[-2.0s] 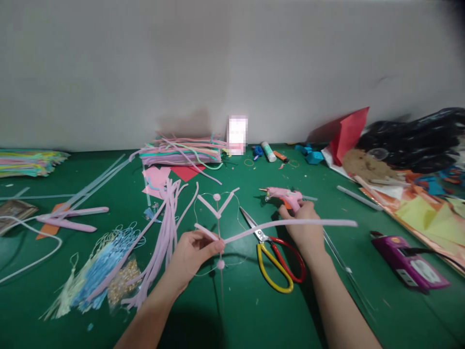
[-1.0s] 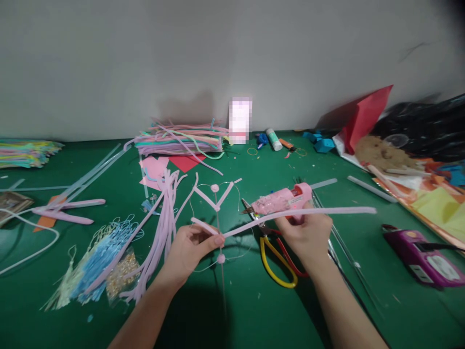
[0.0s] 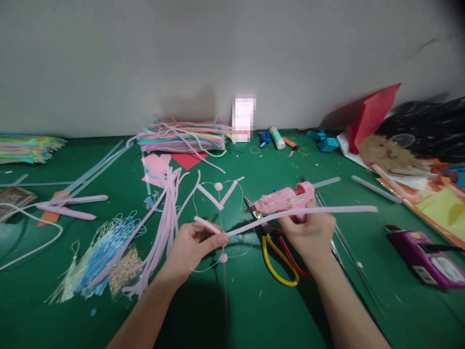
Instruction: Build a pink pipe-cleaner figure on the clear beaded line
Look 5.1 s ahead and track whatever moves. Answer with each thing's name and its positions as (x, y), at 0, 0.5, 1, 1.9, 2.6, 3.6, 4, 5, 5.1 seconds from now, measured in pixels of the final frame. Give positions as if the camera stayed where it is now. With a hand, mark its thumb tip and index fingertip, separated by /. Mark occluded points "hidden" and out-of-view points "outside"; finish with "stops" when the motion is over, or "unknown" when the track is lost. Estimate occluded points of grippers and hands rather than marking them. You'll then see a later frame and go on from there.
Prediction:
right hand: (284, 211)/(297, 223) (282, 211)/(294, 222) (282, 210)/(299, 224) (284, 210)/(296, 222) (284, 210)/(296, 221) (281, 209)/(291, 217) (280, 200)/(293, 198) (257, 209)/(257, 212) (256, 207)/(255, 209)

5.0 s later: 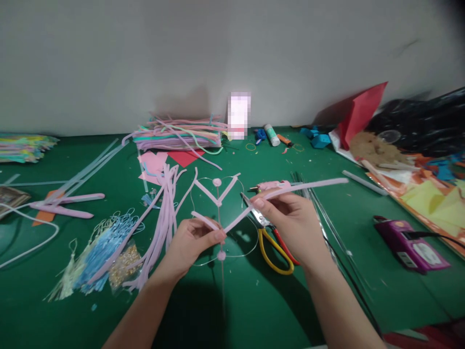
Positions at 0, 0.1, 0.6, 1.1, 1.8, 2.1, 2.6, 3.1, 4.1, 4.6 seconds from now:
right hand: (252, 201)/(252, 204) (252, 199)/(251, 202) (249, 198)/(251, 205) (252, 197)/(259, 211) (226, 229)/(229, 232) (229, 226)/(230, 230) (233, 221)/(234, 225) (236, 217)/(237, 220) (243, 212)/(243, 224) (245, 212)/(244, 226)

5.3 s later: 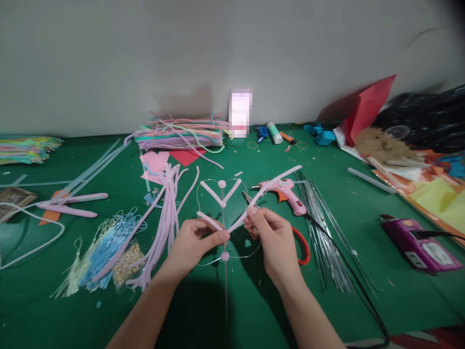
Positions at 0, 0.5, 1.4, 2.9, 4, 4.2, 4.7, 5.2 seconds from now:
beaded wire frame with pink pipe cleaners: (225, 229) (225, 230) (220, 231) (218, 226) (234, 221) stops
left hand: (229, 235)/(225, 240) (230, 236)/(225, 243) (226, 236)/(221, 245) (223, 230)/(219, 236) (220, 228)/(222, 227) (215, 221)/(214, 200) (238, 228)/(233, 231) (234, 219)/(230, 225)
right hand: (249, 207)/(248, 225) (251, 208)/(250, 228) (258, 209)/(248, 213) (251, 224)/(271, 205) (243, 228)/(228, 223) (249, 228)/(235, 228) (250, 220)/(240, 215) (232, 230)/(234, 230)

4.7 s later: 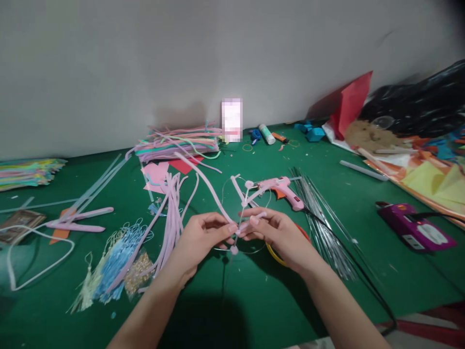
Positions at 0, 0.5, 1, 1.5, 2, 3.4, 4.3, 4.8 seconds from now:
beaded wire frame with pink pipe cleaners: (238, 222) (236, 220) (238, 223) (237, 225) (236, 228) (236, 234) (233, 237) (233, 237)
left hand: (239, 227)/(235, 231) (234, 219)/(232, 226) (212, 205)/(225, 213) (213, 209)/(216, 212) (214, 216)/(213, 219) (213, 219)/(218, 228) (218, 221)/(219, 228) (216, 223)/(216, 234)
right hand: (250, 219)/(240, 215) (234, 230)/(236, 230) (236, 227)/(240, 234) (234, 230)/(238, 236) (233, 237)/(237, 240) (234, 244)/(241, 246) (230, 245)/(237, 247) (230, 248)/(237, 248)

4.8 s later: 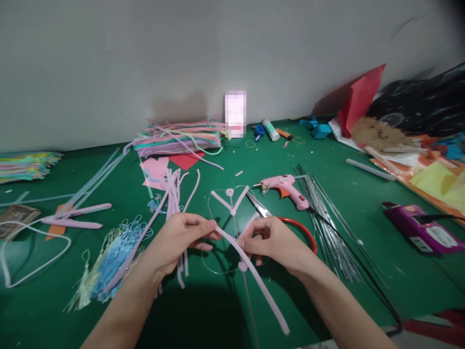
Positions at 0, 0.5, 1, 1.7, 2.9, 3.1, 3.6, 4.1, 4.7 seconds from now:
beaded wire frame with pink pipe cleaners: (237, 238) (237, 237) (238, 222) (238, 211) (234, 205) (232, 197) (227, 200) (234, 209) (235, 208)
left hand: (219, 223)/(218, 233) (223, 221)/(220, 229) (218, 213)/(225, 211) (230, 229)/(229, 231) (223, 226)/(221, 225) (218, 221)/(215, 215) (216, 221)/(179, 192) (223, 224)/(202, 199) (225, 226)/(218, 216)
right hand: (234, 249)/(241, 249) (233, 247)/(240, 248) (236, 230)/(237, 231) (251, 209)/(248, 211) (261, 201)/(260, 202) (279, 203)/(282, 208) (254, 209)/(253, 209) (256, 206)/(250, 208) (247, 199)/(241, 197)

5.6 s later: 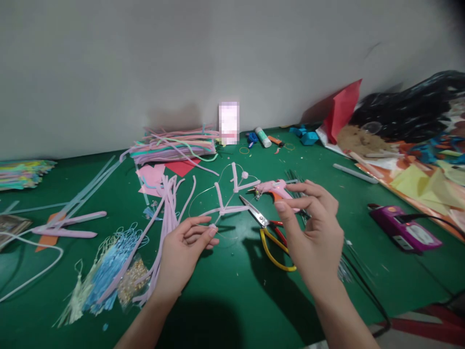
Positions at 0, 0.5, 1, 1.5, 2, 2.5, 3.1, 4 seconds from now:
beaded wire frame with pink pipe cleaners: (224, 209) (221, 208) (226, 212) (228, 215) (228, 216) (230, 221) (232, 215) (232, 250)
left hand: (217, 227)/(211, 221) (216, 226)/(211, 221) (220, 232)/(215, 230) (222, 233)/(218, 232) (222, 234)/(218, 232) (203, 216)/(212, 217) (207, 219)/(217, 218) (219, 228)/(214, 225)
right hand: (280, 202)/(282, 208) (272, 203)/(263, 206) (254, 211)/(253, 214) (255, 208)/(255, 214) (248, 211)/(245, 218) (249, 212)/(246, 221) (255, 210)/(252, 210) (241, 197)/(244, 179)

